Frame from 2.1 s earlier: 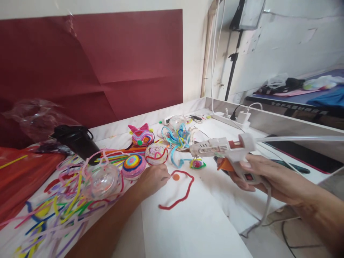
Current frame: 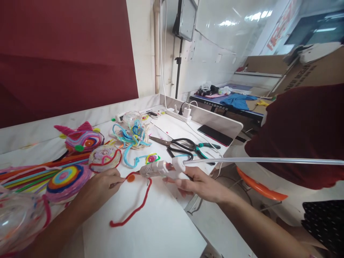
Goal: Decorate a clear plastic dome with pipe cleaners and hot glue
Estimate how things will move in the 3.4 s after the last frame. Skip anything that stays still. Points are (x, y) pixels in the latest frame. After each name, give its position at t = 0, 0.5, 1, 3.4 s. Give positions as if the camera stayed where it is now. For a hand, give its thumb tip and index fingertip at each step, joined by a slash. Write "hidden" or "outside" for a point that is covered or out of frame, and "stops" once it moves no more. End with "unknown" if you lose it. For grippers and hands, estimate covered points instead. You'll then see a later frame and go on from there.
white hot glue gun: (170, 170) (173, 165) (178, 162) (159, 160)
right hand: (175, 183)/(166, 183) (176, 178)/(168, 180) (178, 175)/(181, 187) (157, 172)/(164, 180)

